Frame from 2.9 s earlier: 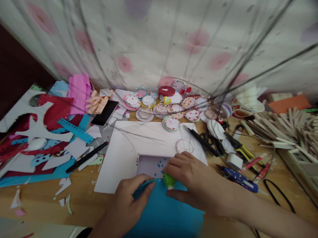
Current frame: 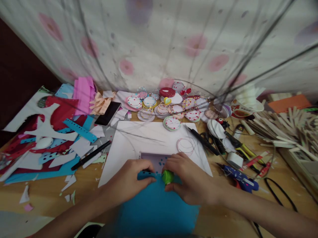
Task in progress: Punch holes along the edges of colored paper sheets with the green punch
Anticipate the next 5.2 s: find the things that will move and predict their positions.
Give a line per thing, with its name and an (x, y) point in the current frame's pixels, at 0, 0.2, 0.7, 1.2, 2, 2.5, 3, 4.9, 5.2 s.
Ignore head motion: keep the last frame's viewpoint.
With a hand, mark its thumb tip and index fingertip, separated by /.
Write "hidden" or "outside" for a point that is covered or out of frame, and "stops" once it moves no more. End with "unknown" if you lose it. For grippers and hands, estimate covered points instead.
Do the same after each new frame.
small green paper punch: (167, 177) (165, 177) (164, 177) (166, 176) (166, 175) (171, 168) (196, 171) (146, 170) (148, 173)
blue paper sheet with punched edges: (159, 208) (157, 210) (158, 210) (153, 208) (153, 211) (148, 211) (152, 217) (204, 213) (176, 204)
left hand: (153, 179)/(156, 176) (166, 198)/(167, 158) (167, 195)/(169, 158) (151, 177)/(162, 162) (167, 191)/(170, 155) (153, 186)/(154, 187) (126, 201)/(124, 205) (141, 168)/(146, 159) (145, 168)/(149, 162)
right hand: (168, 189)/(168, 180) (166, 189)/(163, 180) (165, 189)/(159, 178) (166, 190)/(163, 177) (167, 188)/(160, 175) (167, 176)/(167, 172) (206, 181)/(184, 171) (201, 189)/(197, 190) (173, 174)/(175, 185)

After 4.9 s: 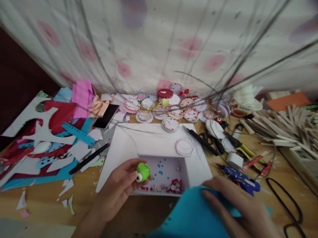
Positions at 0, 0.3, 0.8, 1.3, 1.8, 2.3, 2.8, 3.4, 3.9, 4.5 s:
small green paper punch: (143, 173) (144, 176) (146, 178) (147, 178) (147, 179) (150, 182) (150, 184) (149, 184) (151, 180) (152, 180)
blue paper sheet with punched edges: (201, 217) (174, 208) (173, 205) (172, 205) (173, 206) (172, 208) (174, 209) (176, 214) (174, 212) (178, 214)
left hand: (137, 171)/(143, 162) (142, 171)/(146, 165) (143, 172)/(148, 167) (145, 174)/(149, 167) (143, 174)/(149, 168) (153, 188)/(153, 172) (153, 191)/(154, 173) (155, 196)/(154, 175) (157, 187)/(157, 174) (156, 184)/(160, 174)
right hand: (198, 192)/(194, 193) (170, 176)/(172, 188) (170, 175)/(173, 187) (170, 175)/(173, 186) (171, 175)/(175, 187) (167, 177)/(167, 187) (166, 176)/(165, 186) (166, 178)/(163, 186) (165, 176)/(163, 182) (152, 193)/(148, 177)

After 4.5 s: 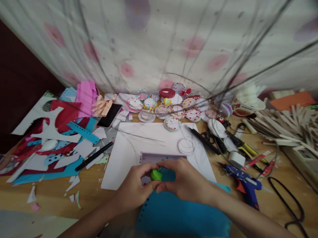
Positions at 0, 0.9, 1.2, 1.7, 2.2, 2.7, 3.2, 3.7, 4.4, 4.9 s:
small green paper punch: (156, 176) (157, 171) (156, 172) (157, 175) (157, 179) (157, 178) (161, 180) (160, 175) (152, 165) (151, 168)
blue paper sheet with punched edges: (181, 208) (186, 206) (185, 205) (184, 205) (183, 206) (184, 207) (188, 211) (183, 206) (178, 219) (164, 224)
left hand: (160, 181)/(163, 171) (158, 171)/(160, 165) (159, 175)/(160, 167) (160, 183)/(162, 168) (160, 189)/(160, 169) (161, 184)/(161, 173) (163, 185)/(165, 179) (162, 181)/(167, 174) (156, 176)/(161, 164) (153, 176)/(157, 164)
right hand: (156, 188)/(152, 173) (182, 173)/(184, 180) (181, 173)/(182, 179) (177, 172)/(179, 178) (174, 175)/(175, 182) (172, 173)/(172, 181) (165, 197)/(159, 169) (165, 190)/(159, 165) (213, 205)/(207, 200) (197, 207)/(193, 203)

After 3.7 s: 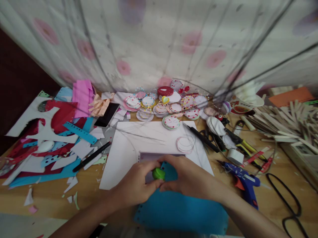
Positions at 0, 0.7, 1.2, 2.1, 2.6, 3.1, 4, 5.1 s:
small green paper punch: (158, 175) (150, 166) (149, 168) (156, 168) (177, 159) (173, 158) (171, 171) (170, 176)
blue paper sheet with punched edges: (181, 206) (176, 220) (162, 225) (161, 209) (160, 204) (158, 206) stops
left hand: (160, 181)/(165, 174) (154, 176)/(159, 164) (150, 176)/(154, 164) (161, 179)/(162, 163) (143, 177)/(145, 171) (161, 175)/(161, 176) (162, 175)/(163, 182) (161, 174)/(163, 180)
right hand: (163, 190)/(157, 165) (211, 206)/(205, 201) (196, 207)/(192, 203) (164, 178)/(153, 167) (176, 164)/(178, 156) (173, 161)/(175, 152) (174, 182)/(163, 164) (172, 193)/(167, 179)

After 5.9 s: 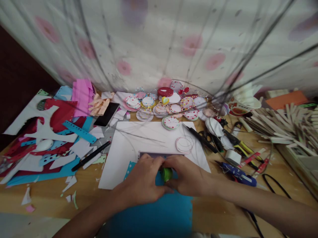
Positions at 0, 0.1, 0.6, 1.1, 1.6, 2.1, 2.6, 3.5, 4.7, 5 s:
small green paper punch: (166, 174) (166, 173) (168, 162) (173, 170) (171, 175) (171, 176) (169, 175) (174, 161) (161, 141) (162, 142)
blue paper sheet with punched edges: (154, 210) (153, 210) (153, 205) (153, 207) (153, 207) (153, 207) (152, 210) (147, 207) (125, 167) (131, 193)
left hand: (171, 191)/(164, 172) (170, 189)/(164, 172) (160, 180)/(159, 174) (158, 176)/(160, 179) (160, 176)/(162, 180) (159, 175)/(161, 181) (174, 193)/(170, 157) (154, 181)/(153, 183) (116, 135)/(115, 133) (133, 155)/(133, 157)
right hand: (169, 185)/(161, 178) (168, 184)/(162, 178) (165, 171)/(165, 169) (174, 184)/(167, 170) (175, 187)/(165, 174) (174, 190)/(167, 178) (173, 184)/(162, 175) (174, 168)/(168, 162) (155, 143)/(157, 140) (162, 149)/(161, 138)

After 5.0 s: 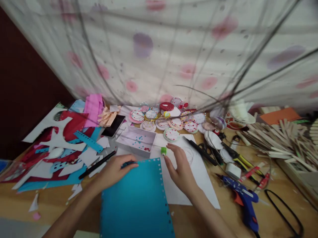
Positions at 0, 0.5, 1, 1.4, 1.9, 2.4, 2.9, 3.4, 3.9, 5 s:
blue paper sheet with punched edges: (135, 200) (154, 224) (155, 212) (157, 207) (154, 205) (154, 210) (150, 210) (140, 203) (128, 201) (122, 200)
black utility knife: (201, 151) (201, 151) (201, 151) (201, 151) (201, 151) (201, 151) (201, 151) (201, 151) (198, 148) (185, 220)
left hand: (138, 164)/(138, 166) (149, 173)/(154, 172) (148, 182)/(155, 170) (155, 191)/(157, 170) (153, 191)/(157, 170) (153, 190)/(156, 169) (145, 190)/(146, 167) (137, 147)/(138, 145) (157, 185)/(149, 162) (156, 182)/(142, 156)
right hand: (164, 159)/(163, 148) (176, 175)/(170, 174) (170, 182)/(162, 177) (172, 183)/(163, 176) (168, 186)/(161, 176) (180, 194)/(172, 176) (177, 194)/(173, 175) (168, 191)/(169, 172) (208, 158)/(205, 154) (192, 226)/(182, 208)

